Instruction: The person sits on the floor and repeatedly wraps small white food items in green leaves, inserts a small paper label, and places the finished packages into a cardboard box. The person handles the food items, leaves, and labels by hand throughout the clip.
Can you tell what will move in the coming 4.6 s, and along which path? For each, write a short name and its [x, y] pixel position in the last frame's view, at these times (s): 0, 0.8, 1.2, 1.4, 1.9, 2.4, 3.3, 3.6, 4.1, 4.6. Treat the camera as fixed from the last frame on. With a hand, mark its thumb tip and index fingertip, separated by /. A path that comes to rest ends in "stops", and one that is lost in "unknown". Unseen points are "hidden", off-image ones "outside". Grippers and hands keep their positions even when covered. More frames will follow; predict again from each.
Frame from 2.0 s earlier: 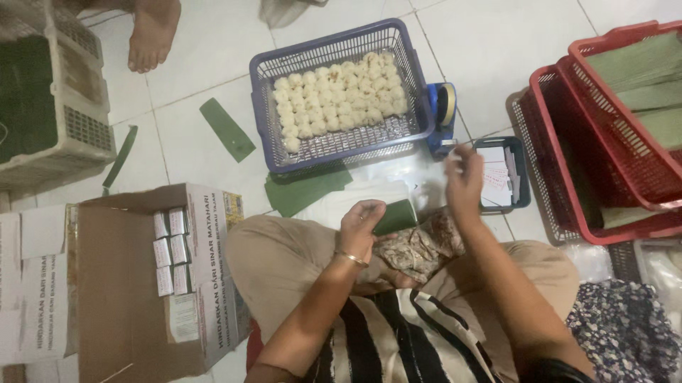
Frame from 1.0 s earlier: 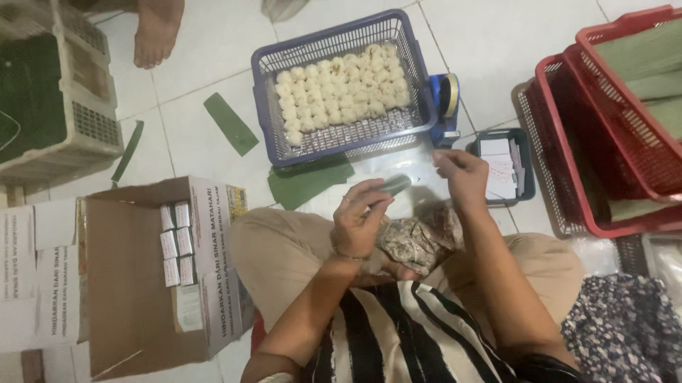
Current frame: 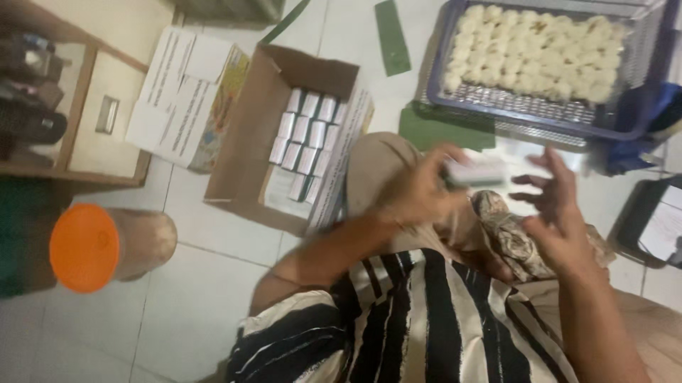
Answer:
labeled green leaf packet: [475, 173] [298, 185] [285, 180] stops
translucent plastic wrapping sheet: hidden hidden hidden hidden [534, 179] [536, 179] [534, 174] [533, 164] [467, 95] [484, 47]
white food ball: [452, 82] [452, 82] [452, 82] [452, 82] [452, 82] [452, 82] [452, 82] [452, 82] [452, 82] [462, 67]
left hand: [453, 195]/[449, 172] [307, 188]/[286, 178] [323, 99]/[303, 94] [470, 116]/[465, 110] [540, 202]/[540, 200] [542, 189]/[527, 189] [535, 190]/[512, 188] [531, 168]/[520, 157] [451, 78]/[448, 74] [487, 68]/[482, 70]
right hand: [521, 210]/[550, 155] [519, 195]/[531, 175] [583, 207]/[586, 202] [600, 205]/[597, 203] [610, 199]/[608, 195] [608, 198]/[605, 193] [551, 182]/[552, 167] [556, 180]/[565, 160] [545, 181]/[549, 169] [543, 176]/[547, 165]

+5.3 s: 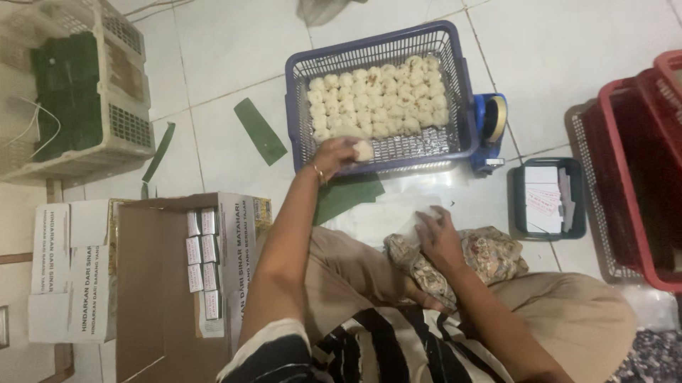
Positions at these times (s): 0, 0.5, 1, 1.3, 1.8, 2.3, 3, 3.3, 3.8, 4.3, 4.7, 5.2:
translucent plastic wrapping sheet: [354, 152] [406, 220] [418, 239] [414, 238] [416, 232] [425, 231] [447, 226] [415, 239] hidden hidden hidden hidden
white food ball: [362, 151] [427, 228] [420, 249] [419, 240] [411, 237] [429, 233] [457, 227] [415, 235] hidden hidden hidden hidden
green banana leaf piece: hidden hidden hidden hidden [327, 211] [327, 211] [342, 213] [381, 242] [423, 254] [429, 245] [427, 239] [410, 238]
left hand: [360, 150]/[364, 139] [405, 238]/[400, 230] [406, 245]/[416, 220] [416, 256]/[402, 229] [424, 244]/[419, 219] [387, 214]/[378, 204] [333, 200]/[333, 197] [367, 217]/[398, 226] [400, 254]/[418, 218] [425, 246]/[417, 217] [418, 258]/[417, 216] [408, 235]/[403, 219]
right hand: [418, 224]/[418, 210] [423, 247]/[430, 219] [420, 310]/[417, 265] [430, 266]/[449, 240] [421, 266]/[441, 234] [439, 235]/[429, 225] [455, 233]/[456, 220] [418, 245]/[416, 227] [421, 266]/[425, 251] [424, 266]/[425, 247] [417, 266]/[430, 240] [415, 245]/[423, 229]

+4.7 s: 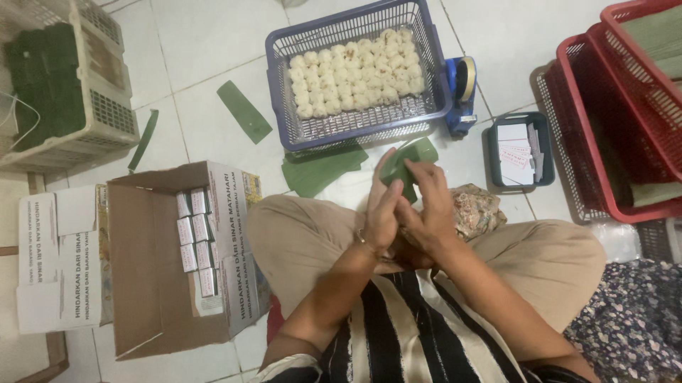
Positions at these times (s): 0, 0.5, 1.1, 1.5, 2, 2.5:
green banana leaf piece: [406, 166] [394, 186] [404, 171] [410, 163] [410, 171] [412, 174]
left hand: [399, 183]/[396, 150] [392, 184]/[386, 172] [398, 172]/[400, 163] [400, 160]/[381, 147] [405, 164]/[393, 145] [390, 129]/[373, 135]
right hand: [399, 192]/[409, 165] [398, 189]/[404, 174] [409, 169]/[416, 164] [415, 157]/[421, 153] [416, 167]/[413, 148] [412, 167]/[416, 155]

